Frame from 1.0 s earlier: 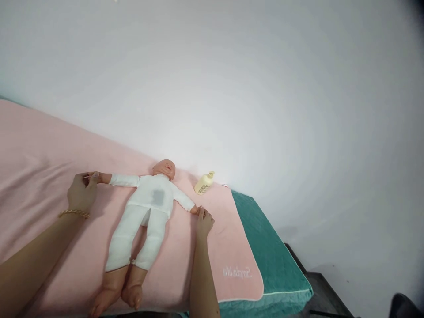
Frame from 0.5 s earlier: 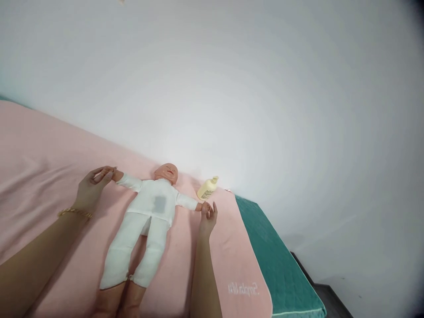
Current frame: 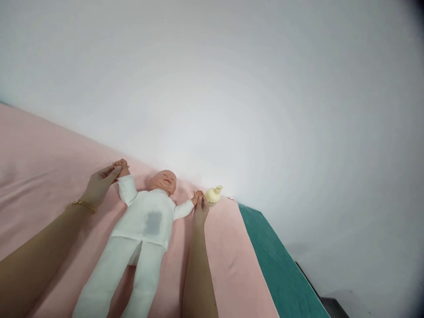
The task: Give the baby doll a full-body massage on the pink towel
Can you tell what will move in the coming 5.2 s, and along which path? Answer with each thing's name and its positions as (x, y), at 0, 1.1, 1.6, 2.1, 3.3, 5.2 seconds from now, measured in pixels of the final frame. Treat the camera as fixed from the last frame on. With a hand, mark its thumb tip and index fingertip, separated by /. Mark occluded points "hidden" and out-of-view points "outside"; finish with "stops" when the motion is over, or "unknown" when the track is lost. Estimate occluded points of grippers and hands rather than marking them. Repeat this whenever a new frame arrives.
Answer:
left hand: (124, 166)/(125, 166) (131, 175)/(123, 162) (97, 228)/(97, 218) (85, 232)/(83, 215) (142, 172)/(140, 180) (95, 220)/(94, 207)
right hand: (197, 193)/(200, 190) (195, 201)/(204, 194) (179, 248)/(188, 231) (183, 249)/(191, 234) (186, 188)/(183, 188) (194, 236)/(200, 227)

